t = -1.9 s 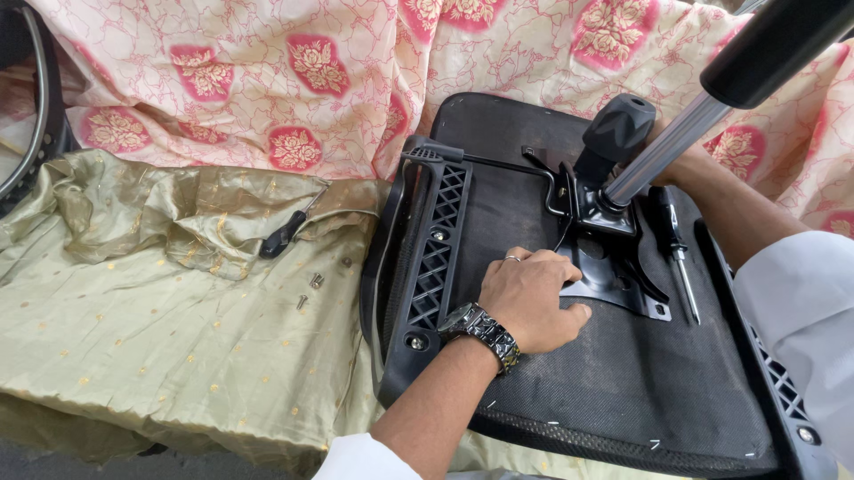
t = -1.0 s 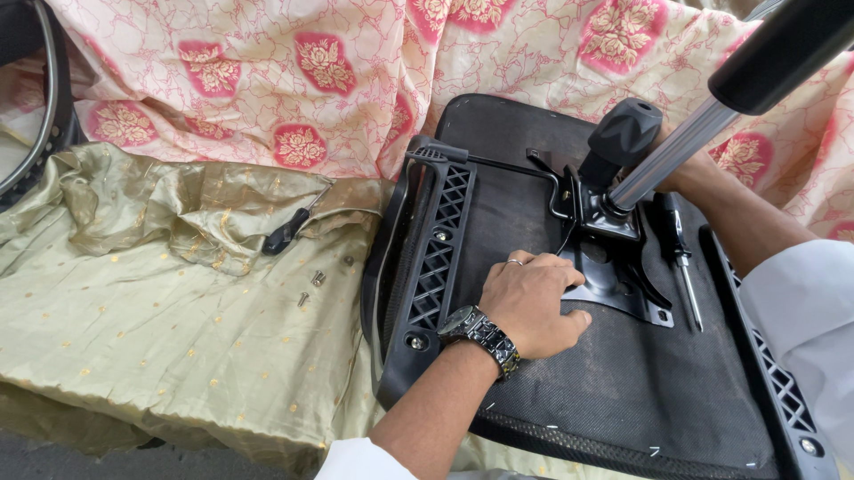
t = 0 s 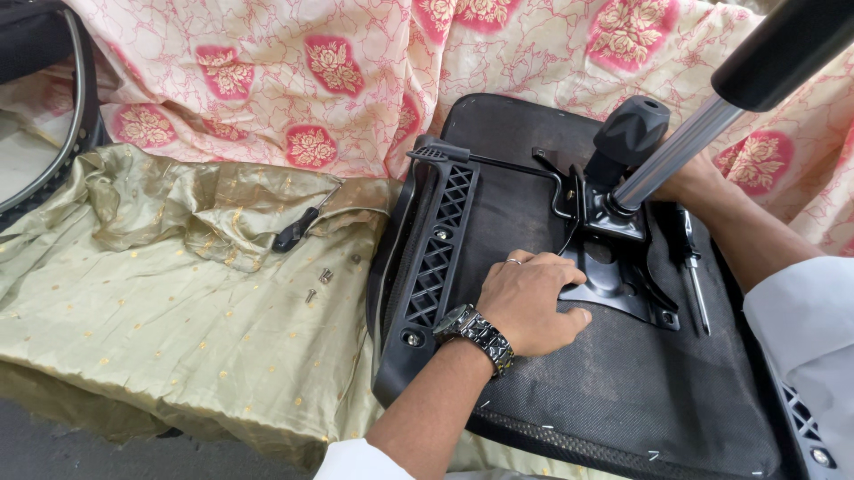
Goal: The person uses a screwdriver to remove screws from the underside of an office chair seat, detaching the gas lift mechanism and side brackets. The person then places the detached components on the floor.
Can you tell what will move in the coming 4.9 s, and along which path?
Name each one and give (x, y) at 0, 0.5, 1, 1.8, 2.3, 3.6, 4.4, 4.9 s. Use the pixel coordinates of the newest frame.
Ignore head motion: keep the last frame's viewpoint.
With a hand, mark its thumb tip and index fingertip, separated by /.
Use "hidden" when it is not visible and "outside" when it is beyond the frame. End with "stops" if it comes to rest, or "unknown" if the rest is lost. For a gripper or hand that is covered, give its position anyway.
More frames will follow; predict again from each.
small metal screw: hidden hidden hidden hidden (698, 148) (606, 280) (638, 315) (630, 319)
left hand: (583, 320)/(578, 281) (585, 319)/(577, 280) (587, 316)/(577, 278) (586, 313)/(576, 277) (589, 309)/(581, 277) (683, 79)/(720, 72) (677, 76)/(695, 70) (616, 113)/(632, 107)
right hand: (625, 175)/(628, 155) (643, 173)/(646, 162) (626, 166)/(635, 151) (632, 152)/(651, 149) (713, 148)/(702, 144) (618, 290)/(601, 276) (652, 329)/(633, 310) (647, 335)/(625, 315)

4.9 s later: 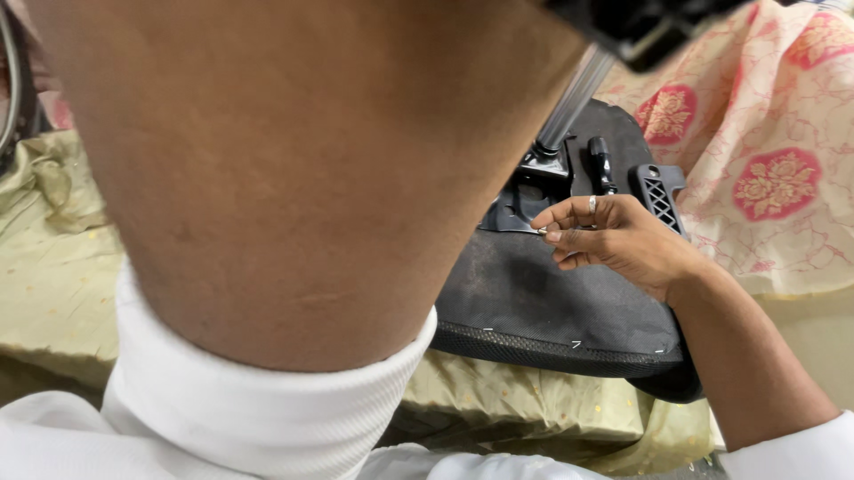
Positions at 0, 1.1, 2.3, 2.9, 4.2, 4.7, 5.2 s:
small metal screw: (542, 231) (300, 201) hidden hidden (281, 268) stops
left hand: (466, 28)/(480, 25) (258, 199)/(282, 204) (286, 242)/(287, 242) (268, 241)/(272, 239) (391, 126)/(388, 149) (334, 195)/(333, 198) (303, 242)/(297, 235)
right hand: (554, 240)/(539, 230) (280, 202)/(280, 192) (311, 199)/(321, 194) (317, 202)/(330, 200) (458, 217)/(478, 198) (459, 216)/(481, 189) (457, 215)/(482, 188)

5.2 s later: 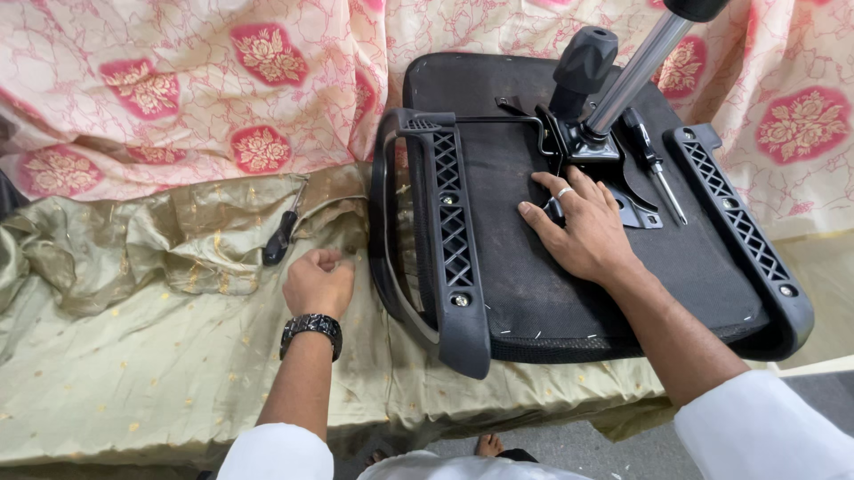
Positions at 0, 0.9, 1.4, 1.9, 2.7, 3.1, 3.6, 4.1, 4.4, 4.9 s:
left hand: (347, 264)/(335, 257) (292, 289)/(275, 280) (310, 208)/(307, 199) (495, 168)/(497, 166) (582, 129)/(568, 108) (517, 136)/(511, 134) (567, 110)/(554, 108) (664, 85)/(631, 95) (678, 56)/(647, 88) (665, 49)/(644, 78)
right hand: (525, 210)/(540, 175) (523, 213)/(541, 184) (591, 202)/(597, 181) (607, 194)/(623, 179) (645, 167)/(659, 160) (646, 163)/(673, 144) (636, 164)/(673, 148) (637, 164)/(664, 155) (632, 165)/(664, 150) (639, 163)/(666, 150)

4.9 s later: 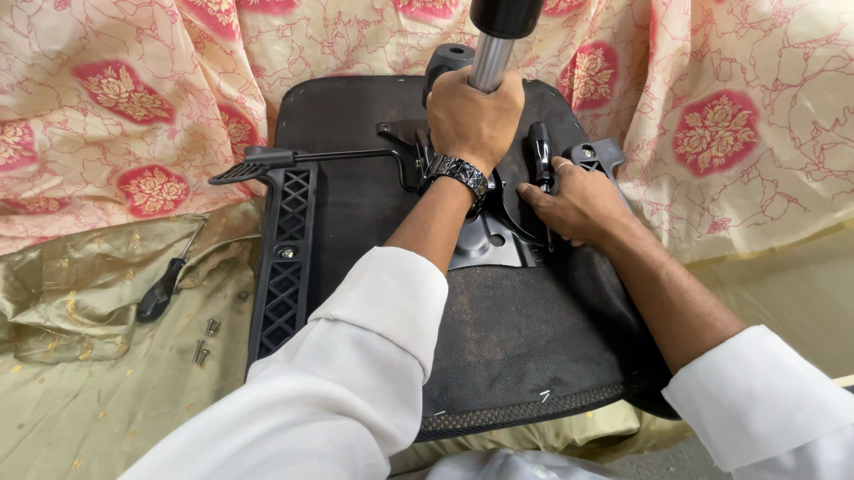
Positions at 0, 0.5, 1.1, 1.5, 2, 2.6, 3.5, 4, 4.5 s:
gas lift with mounting plate and wheeled base: (486, 87) (483, 83) (485, 39) outside outside outside outside outside outside
left hand: (508, 69)/(499, 100) (508, 68)/(503, 107) (517, 7)/(512, 62) outside outside outside outside outside outside
right hand: (520, 190)/(558, 171) (520, 196)/(556, 160) (522, 201)/(553, 159) (510, 193)/(548, 157) (493, 175)/(538, 152) (453, 196)/(506, 186) (389, 219)/(442, 195) (377, 224)/(431, 196) (248, 180)/(279, 171)

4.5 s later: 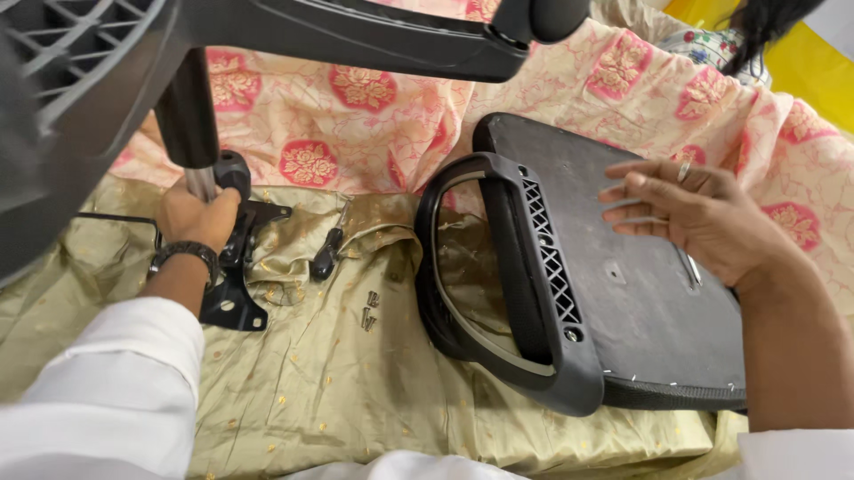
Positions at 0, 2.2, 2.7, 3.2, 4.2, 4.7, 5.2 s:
gas lift with mounting plate and wheeled base: (200, 180) (275, 186) stops

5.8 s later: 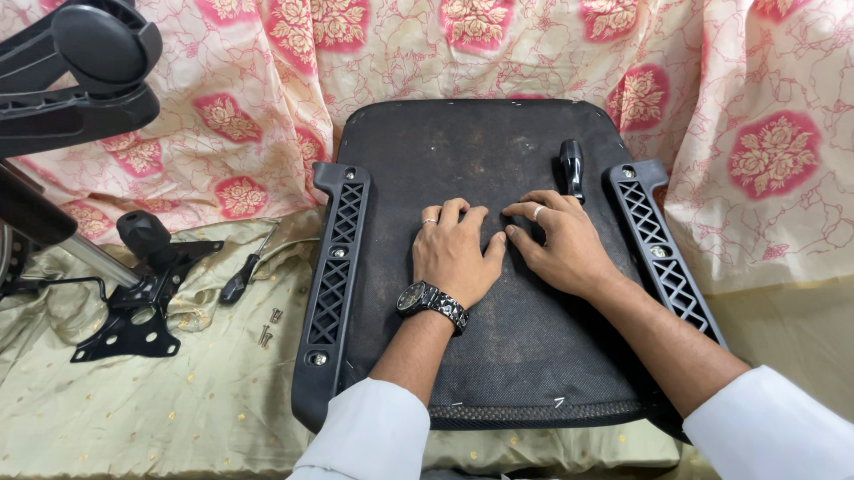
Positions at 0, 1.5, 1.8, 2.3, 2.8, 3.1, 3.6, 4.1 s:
screwdriver with glossy black handle and thick shaft: (575, 196) (602, 192) (589, 187) (547, 199) (499, 206) stops
left hand: (501, 237)/(482, 212) (498, 232)/(485, 216) (496, 234)/(481, 215) (446, 211)/(449, 212) (314, 194)/(324, 214) (291, 263)/(296, 281) (317, 224)/(323, 238) (369, 238)/(329, 210)
right hand: (512, 232)/(508, 212) (518, 240)/(534, 195) (530, 223)/(555, 188) (504, 215)/(520, 193) (448, 219)/(467, 190) (445, 218)/(466, 188) (444, 217)/(463, 190) (446, 217)/(462, 196)

